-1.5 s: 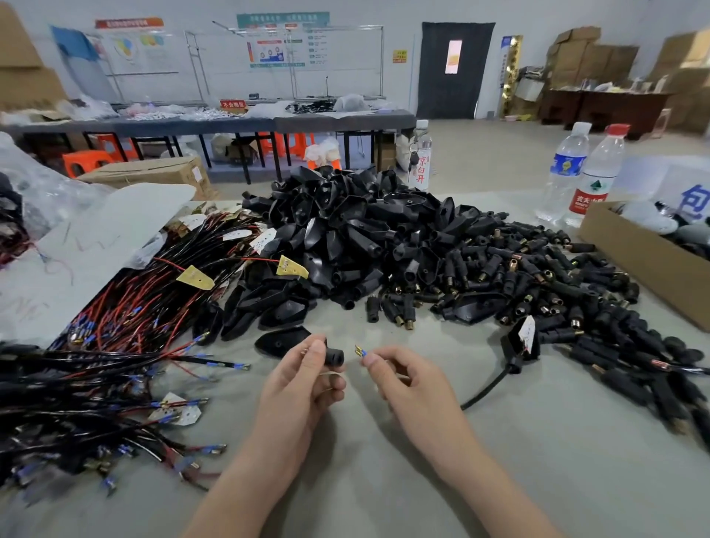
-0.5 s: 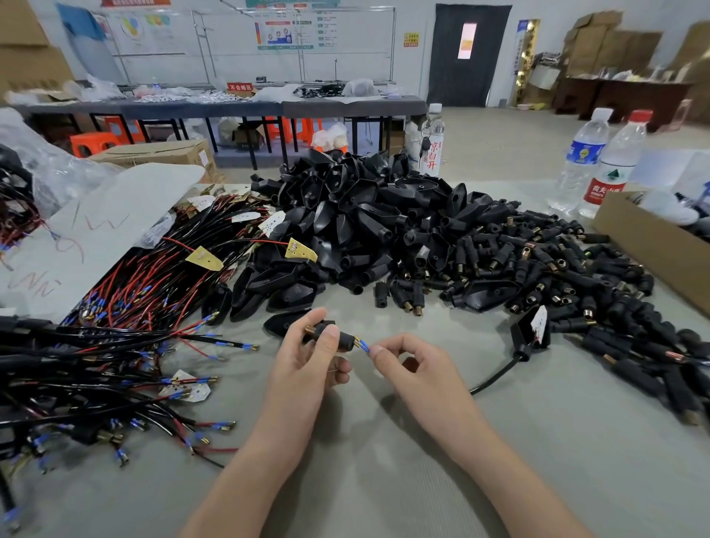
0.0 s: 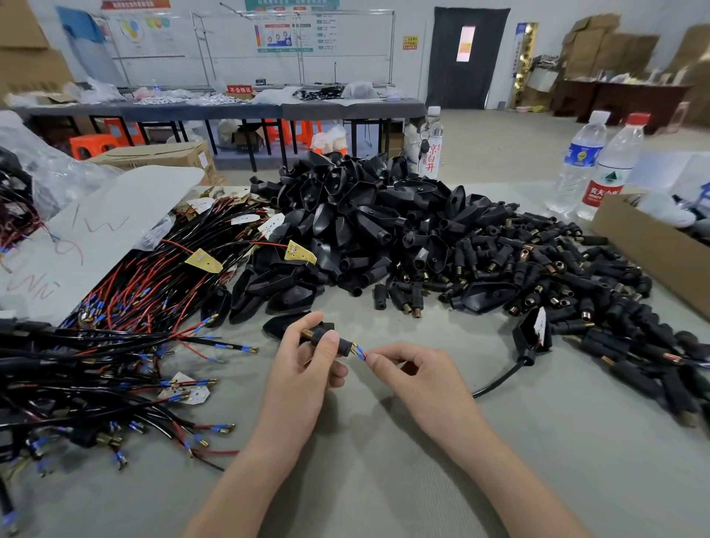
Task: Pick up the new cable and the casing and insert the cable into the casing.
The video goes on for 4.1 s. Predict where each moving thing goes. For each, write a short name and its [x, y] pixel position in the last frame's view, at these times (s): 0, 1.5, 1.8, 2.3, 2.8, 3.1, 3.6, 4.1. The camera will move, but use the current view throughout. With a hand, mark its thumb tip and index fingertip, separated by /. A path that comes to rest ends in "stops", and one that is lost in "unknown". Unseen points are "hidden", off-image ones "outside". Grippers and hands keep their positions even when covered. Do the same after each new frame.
black cylindrical rubber sleeve: [333, 342] [378, 355] [366, 360] [374, 368] [347, 351] [336, 348] [339, 348] [343, 347]
black cable with red lead and LED board: [484, 390] [488, 388] [485, 391] [492, 390] [452, 369] [450, 357] stops
left hand: [332, 333]/[328, 312] [368, 350]/[384, 343] [352, 343]/[369, 350] [355, 341]/[378, 342] [322, 328]/[348, 327] [313, 327]/[338, 326] [316, 322]/[339, 319] [320, 322]/[344, 318]
right hand: [370, 354]/[365, 364] [391, 332]/[376, 330] [386, 335]/[371, 339] [407, 328]/[389, 318] [404, 317]/[384, 316] [380, 345]/[381, 354] [371, 361]/[374, 367] [364, 356]/[367, 356]

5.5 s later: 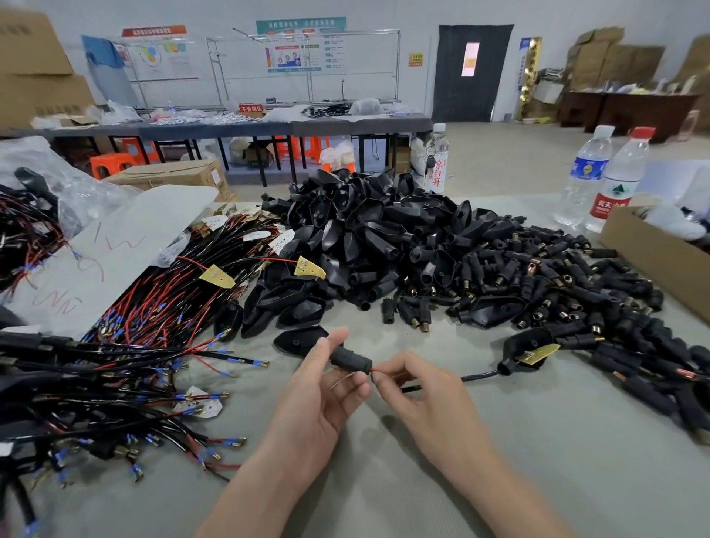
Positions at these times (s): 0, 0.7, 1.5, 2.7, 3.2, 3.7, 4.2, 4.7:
black cylindrical rubber sleeve: [351, 361] [342, 358] [361, 361] [363, 363] [368, 358] [377, 366] [347, 360] [354, 358]
black cable with red lead and LED board: [444, 383] [446, 388] [445, 387] [424, 376] [429, 371] [426, 374] [396, 371] [401, 366]
black teardrop-shaped casing: [527, 351] [525, 350] [527, 347] [525, 350] [520, 349] [526, 353] [500, 353] [501, 355]
left hand: [327, 336]/[350, 329] [322, 337]/[347, 330] [329, 338]/[351, 326] [309, 331]/[321, 346] [294, 323]/[310, 343] [303, 325]/[317, 344] [279, 332]/[297, 347] [325, 344]/[341, 342]
right hand: [375, 379]/[376, 381] [374, 382]/[384, 390] [373, 377]/[369, 361] [377, 378]/[377, 364] [383, 375]/[380, 358] [374, 381]/[374, 361] [380, 373]/[373, 367] [384, 367]/[380, 358]

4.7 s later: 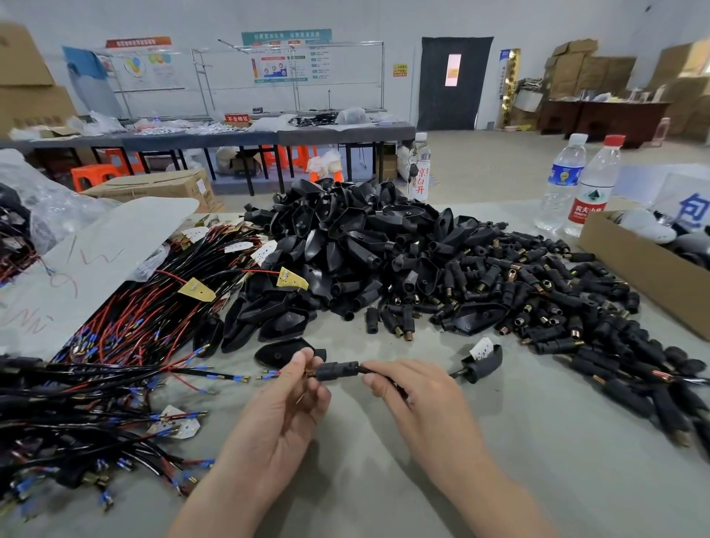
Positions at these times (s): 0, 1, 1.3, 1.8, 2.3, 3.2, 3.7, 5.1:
black cylindrical rubber sleeve: [335, 371] [313, 364] [329, 373] [312, 365] [317, 371] [341, 375] [338, 377] [336, 369]
black cable with red lead and LED board: [383, 377] [359, 371] [364, 379] [351, 375] [355, 378] [278, 355] [262, 340] [255, 354]
black teardrop-shaped casing: [481, 363] [485, 371] [478, 375] [476, 387] [444, 395] [393, 395] [384, 399] [384, 378]
left hand: [306, 357]/[322, 354] [287, 348]/[304, 340] [303, 354]/[321, 348] [285, 346]/[303, 339] [289, 348]/[312, 349] [312, 356]/[330, 346] [317, 359]/[334, 349] [315, 362]/[334, 346]
right hand: [365, 379]/[361, 369] [377, 379]/[371, 376] [370, 381]/[365, 380] [384, 381]/[377, 386] [357, 394]/[365, 350] [363, 400]/[367, 394] [355, 407]/[363, 398] [354, 401]/[369, 364]

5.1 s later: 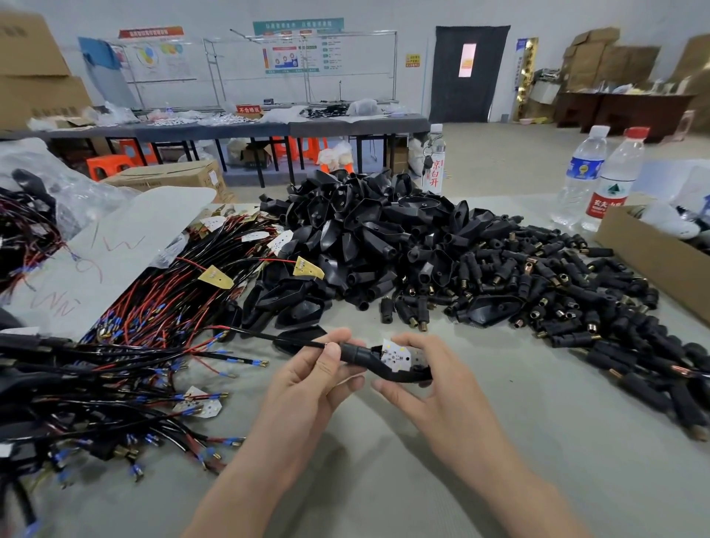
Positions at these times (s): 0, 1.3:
black cable with red lead and LED board: [277, 338] [170, 319]
left hand: [335, 347]/[352, 333] [101, 309]/[122, 308]
right hand: [372, 386]/[387, 350] [223, 414]/[186, 413]

